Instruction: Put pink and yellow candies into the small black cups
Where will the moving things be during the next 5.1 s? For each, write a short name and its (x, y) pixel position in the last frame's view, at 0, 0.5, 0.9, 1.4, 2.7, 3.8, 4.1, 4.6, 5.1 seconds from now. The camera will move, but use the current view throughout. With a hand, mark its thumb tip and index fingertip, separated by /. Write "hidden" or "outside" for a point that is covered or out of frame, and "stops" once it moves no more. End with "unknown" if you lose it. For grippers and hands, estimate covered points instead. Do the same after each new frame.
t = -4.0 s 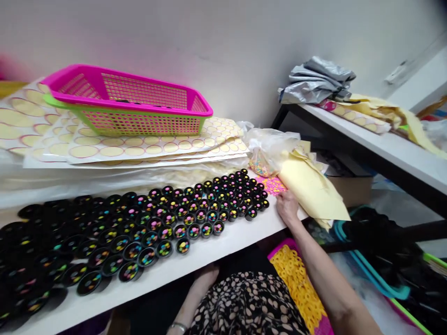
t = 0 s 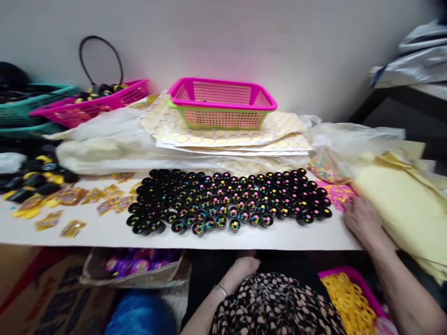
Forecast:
handful of pink candies: hidden hidden hidden (333, 228) (341, 222) (336, 227) (334, 227) (335, 225) (340, 217)
left hand: (262, 256)/(260, 260) (288, 276)/(289, 281) (340, 220)/(348, 227) (322, 207)/(345, 216) (329, 201)/(354, 209) (335, 208)/(347, 213) (331, 207)/(349, 219) (327, 205)/(345, 214) (333, 200)/(351, 207)
right hand: (345, 203)/(346, 201) (329, 191)/(327, 193) (341, 187)/(340, 193) (352, 205)/(346, 202) (347, 225)/(346, 226) (353, 210)/(349, 211) (325, 173)/(321, 173) (324, 188)/(319, 187) (346, 183)/(340, 187)

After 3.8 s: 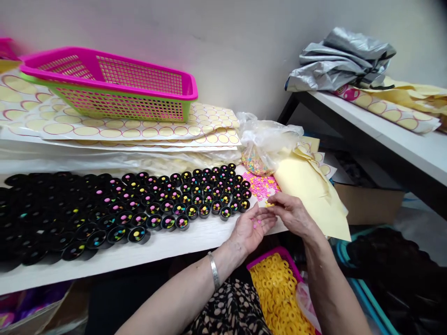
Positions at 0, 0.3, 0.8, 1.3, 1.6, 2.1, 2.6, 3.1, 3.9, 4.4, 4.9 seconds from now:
handful of pink candies: (257, 224) (256, 224) (258, 222) (264, 213) (267, 216) (207, 238) (64, 306) (62, 309) (56, 334) (56, 331) (61, 328)
left hand: (258, 205)/(266, 209) (256, 205)/(269, 214) (254, 203)/(267, 210) (261, 196)/(273, 202) (264, 198)/(269, 203) (200, 216)/(211, 219) (37, 286)/(80, 264) (47, 282)/(81, 266) (52, 300)/(76, 289) (54, 295)/(81, 287) (57, 292)/(85, 286)
right hand: (270, 206)/(268, 207) (255, 171)/(253, 171) (259, 185)/(256, 184) (273, 180)/(269, 184) (272, 206)/(267, 208) (206, 228)/(205, 225) (89, 293)/(67, 301) (101, 285)/(92, 291) (81, 306)/(79, 294) (97, 268)/(102, 269) (111, 246)/(118, 251)

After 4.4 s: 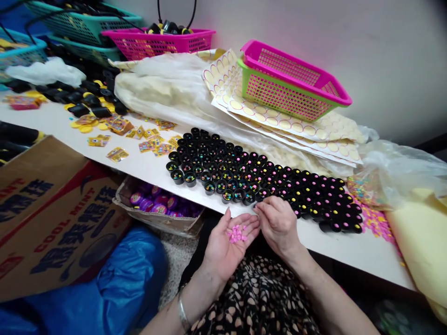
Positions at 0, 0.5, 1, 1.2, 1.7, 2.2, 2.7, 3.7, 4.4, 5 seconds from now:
handful of pink candies: (236, 234) (236, 233) (236, 230) (236, 231) (240, 238) (239, 234) (229, 228) (229, 227) (229, 226) (230, 231)
left hand: (232, 211)/(248, 216) (231, 209)/(247, 216) (229, 208)/(246, 213) (227, 209)/(246, 212) (239, 215)/(248, 218) (238, 214)/(247, 217) (228, 208)/(241, 212) stops
right hand: (258, 209)/(255, 210) (256, 197)/(256, 203) (253, 198)/(254, 201) (254, 216)/(248, 219) (253, 225)/(246, 226) (250, 225)/(245, 226) (244, 195)/(242, 200) (239, 193)/(244, 200) (244, 200)/(244, 201) (236, 224)/(234, 224)

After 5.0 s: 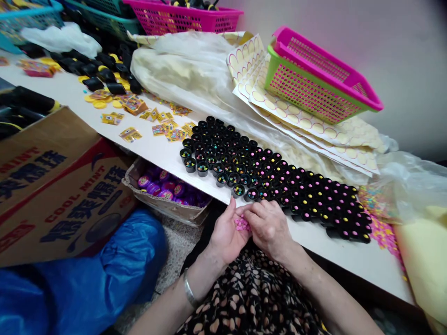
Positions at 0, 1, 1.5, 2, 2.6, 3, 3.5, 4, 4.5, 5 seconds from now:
left hand: (236, 200)/(255, 204) (241, 202)/(255, 207) (239, 201)/(253, 207) (237, 199)/(252, 207) (231, 198)/(252, 200) (246, 207)/(254, 208) (249, 212)/(255, 209) (245, 209)/(253, 209) (243, 207)/(250, 208) (241, 206)/(250, 209)
right hand: (248, 218)/(244, 218) (262, 203)/(255, 203) (255, 179)/(256, 184) (258, 180)/(256, 183) (250, 226)/(244, 223) (259, 219)/(251, 216) (258, 216)/(250, 212) (265, 186)/(261, 186) (257, 180)/(256, 186) (263, 182)/(258, 183)

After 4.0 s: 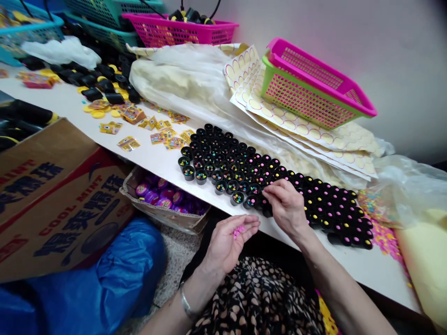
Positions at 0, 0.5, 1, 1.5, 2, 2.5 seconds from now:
left hand: (245, 218)/(253, 218) (243, 216)/(250, 217) (241, 215)/(250, 218) (230, 207)/(251, 210) (248, 219)/(251, 218) (245, 217)/(252, 216)
right hand: (265, 194)/(261, 194) (257, 187)/(256, 193) (263, 190)/(258, 191) (253, 225)/(246, 225) (250, 227)/(249, 230) (251, 224)/(246, 225)

